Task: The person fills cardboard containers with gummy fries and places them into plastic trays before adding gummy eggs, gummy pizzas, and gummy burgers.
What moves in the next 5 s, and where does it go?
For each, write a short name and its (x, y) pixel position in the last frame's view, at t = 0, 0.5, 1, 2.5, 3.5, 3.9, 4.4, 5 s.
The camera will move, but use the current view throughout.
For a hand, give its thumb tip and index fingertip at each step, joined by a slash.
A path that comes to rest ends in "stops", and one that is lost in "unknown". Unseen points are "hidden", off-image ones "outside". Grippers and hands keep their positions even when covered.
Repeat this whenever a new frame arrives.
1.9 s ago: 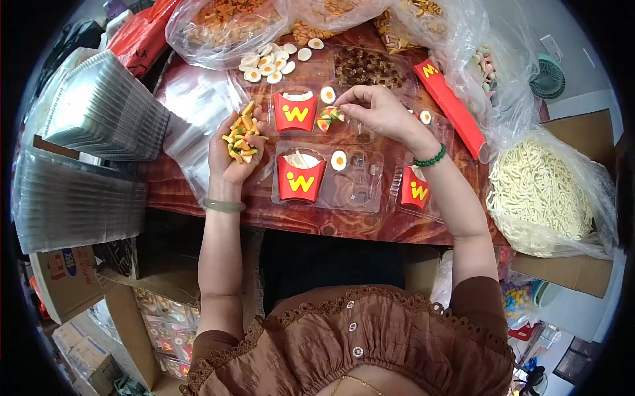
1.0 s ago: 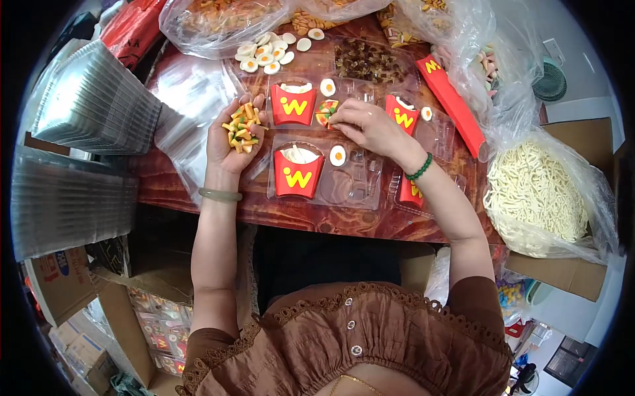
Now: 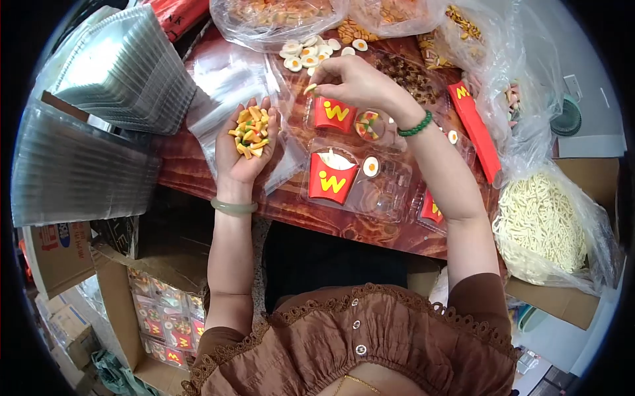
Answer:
handful of gummy pizza slices: (251, 132) (284, 122) (284, 122) (286, 124) (284, 123) (285, 123) (297, 129) (287, 139)
gummy pizza slice: (311, 88) (378, 121) (377, 128) (387, 118) (379, 129) (373, 124) (399, 127) hidden
left hand: (239, 110)/(251, 97) (275, 100)/(290, 90) (274, 101)/(291, 91) (276, 102)/(291, 92) (276, 102)/(292, 92) (275, 102)/(293, 92) (287, 106)/(306, 93) (274, 113)/(296, 99)
right hand: (318, 90)/(317, 86) (390, 128)/(381, 122) (389, 131)/(385, 127) (394, 123)/(394, 120) (384, 133)/(382, 125) (379, 129)/(382, 123) (403, 110)/(400, 112) (482, 230)/(487, 225)

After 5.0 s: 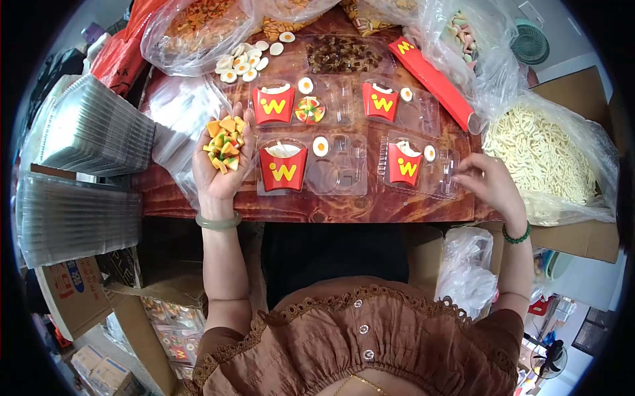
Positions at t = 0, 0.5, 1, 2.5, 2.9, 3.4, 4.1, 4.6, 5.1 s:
handful of gummy pizza slices: (225, 144) (227, 148) (235, 147) (313, 176) (322, 193) (295, 205) (301, 212) (309, 208) (317, 197)
gummy pizza slice: hidden hidden hidden hidden (318, 146) (320, 103) stops
left hand: (209, 125)/(222, 106) (211, 131)/(222, 113) (220, 128)/(228, 116) (306, 136)/(328, 140) (316, 156)/(335, 159) (287, 174)/(301, 168) (293, 182)/(306, 176) (298, 178)/(314, 173) (301, 171)/(321, 159)
right hand: (461, 179)/(466, 172) (314, 107)/(307, 100) (314, 108)/(312, 99) (485, 241)/(487, 226) (327, 149)/(321, 145) (325, 97)/(320, 94) (318, 106)/(315, 100) (326, 111)/(320, 105) (343, 189)/(338, 177)

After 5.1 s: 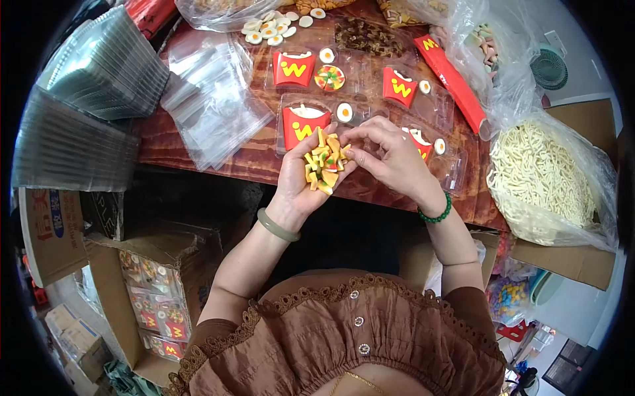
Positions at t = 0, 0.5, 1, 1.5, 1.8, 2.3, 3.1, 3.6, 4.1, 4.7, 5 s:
handful of gummy pizza slices: (324, 162) (319, 164) (321, 182) (322, 187) (322, 190) (316, 186) stops
gummy pizza slice: (344, 151) (358, 134) (345, 131) stops
gummy pizza slice: hidden hidden hidden (334, 157) (343, 148) (338, 142) (337, 137) stops
gummy pizza slice: hidden hidden hidden hidden hidden hidden hidden (326, 157) (346, 141) (333, 150) (331, 143)
left hand: (312, 133)/(335, 125) (307, 134)/(329, 125) (313, 152)/(332, 147) (318, 154)/(336, 151) (322, 156)/(338, 152) (315, 154)/(331, 149) (312, 155)/(328, 150) (311, 152)/(332, 149) (315, 154)/(337, 152) (308, 154)/(329, 151) (310, 152)/(331, 149)
right hand: (355, 155)/(351, 142) (369, 139)/(369, 125) (353, 139)/(351, 129) (340, 160)/(337, 152) (351, 154)/(346, 146) (349, 150)/(344, 138) (343, 144)/(344, 135) (341, 160)/(335, 149) (354, 138)/(351, 132) (345, 155)/(342, 146) (341, 151)/(339, 141)

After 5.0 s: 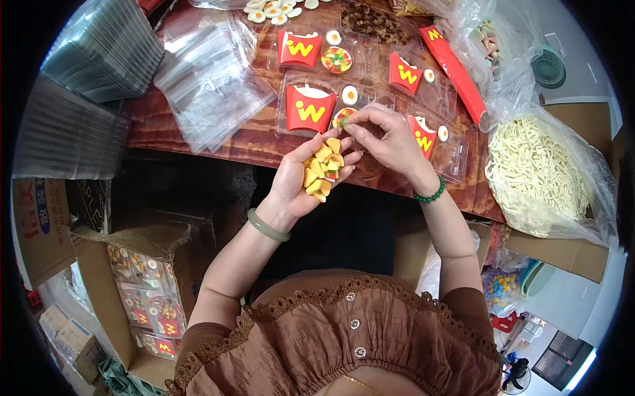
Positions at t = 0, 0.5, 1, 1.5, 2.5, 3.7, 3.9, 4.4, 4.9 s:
handful of gummy pizza slices: (323, 169) (316, 173) (316, 172) (315, 168) (318, 166) (323, 168) (321, 161) (343, 149) (347, 161)
gummy pizza slice: hidden (358, 129) (349, 132) (348, 127) (353, 131) (394, 138) (506, 220) hidden hidden
left hand: (318, 133)/(340, 131) (311, 136)/(335, 133) (310, 136)/(333, 131) (305, 131)/(331, 127) (308, 130)/(332, 123) (316, 131)/(341, 126) (314, 126)/(342, 116) (341, 113)/(369, 104) (334, 120)/(367, 106)
right hand: (351, 133)/(349, 122) (366, 128)/(361, 123) (354, 135)/(355, 126) (353, 136)/(348, 121) (371, 137)/(362, 132) (409, 148)/(408, 140) (506, 233)/(515, 233) (502, 267)/(503, 264) (381, 161)/(372, 146)

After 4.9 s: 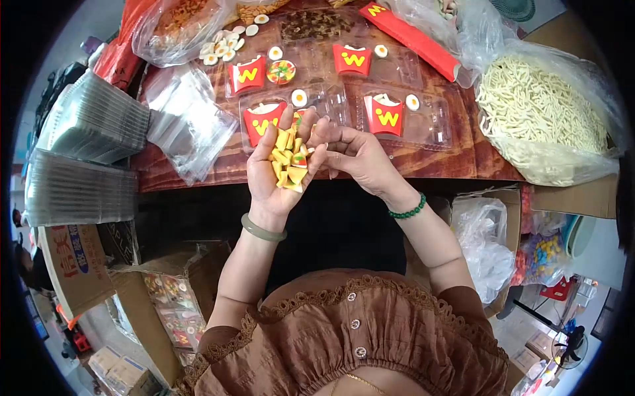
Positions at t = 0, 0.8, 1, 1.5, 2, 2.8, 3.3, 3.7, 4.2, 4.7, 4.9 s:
handful of gummy pizza slices: (290, 158) (282, 152) (277, 151) (274, 160) (285, 170) (299, 169) (301, 146) (306, 146) (281, 162) (275, 164) (274, 164)
gummy pizza slice: hidden hidden hidden (317, 122) (322, 124) (368, 137) hidden hidden hidden hidden hidden
gummy pizza slice: hidden hidden hidden hidden hidden hidden hidden hidden (317, 128) (304, 122) (304, 123)
left hand: (267, 128)/(290, 105) (258, 125)/(276, 104) (255, 126)/(271, 104) (254, 134)/(271, 114) (277, 139)/(292, 128) (293, 138)/(305, 126) (273, 110)/(318, 107) (283, 119)/(313, 103) (261, 141)/(281, 125) (256, 142)/(277, 125) (254, 142)/(276, 125)
right hand: (321, 149)/(314, 138) (307, 144)/(299, 129) (303, 149)/(297, 139) (327, 123)/(318, 120) (331, 129)/(326, 114) (382, 141)/(376, 132) (545, 250)/(551, 256) (372, 170)/(371, 158) (327, 135)/(322, 125) (314, 117)/(303, 112) (312, 119)/(304, 110)

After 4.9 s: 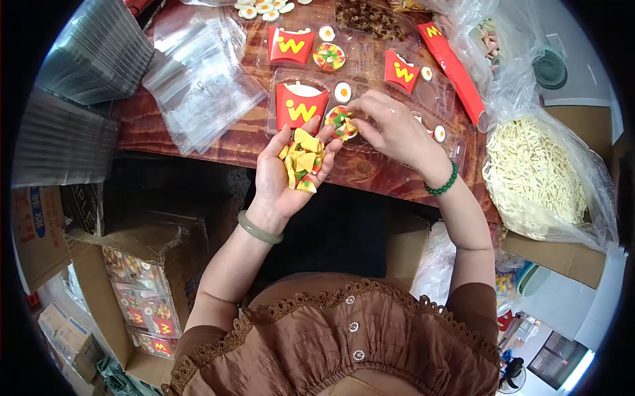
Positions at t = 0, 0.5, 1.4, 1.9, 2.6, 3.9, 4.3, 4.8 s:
handful of gummy pizza slices: (303, 159) (302, 160) (305, 161) (369, 152) (393, 109) (390, 96) (389, 97) (404, 107)
gummy pizza slice: hidden hidden hidden (401, 141) (437, 87) (434, 83) hidden hidden
gummy pizza slice: hidden hidden hidden hidden hidden (431, 103) (428, 84) hidden
left hand: (286, 127)/(317, 117) (284, 128)/(317, 121) (287, 128)/(321, 119) (371, 118)/(391, 120) (399, 83)/(413, 87) (392, 70)/(405, 75) (392, 70)/(405, 77) (404, 78)/(424, 86)
right hand: (359, 124)/(354, 111) (361, 130)/(359, 119) (356, 129)/(358, 116) (399, 150)/(396, 134) (435, 82)/(437, 80) (436, 111)/(435, 109) (436, 90)/(434, 87) (426, 92)/(423, 84)

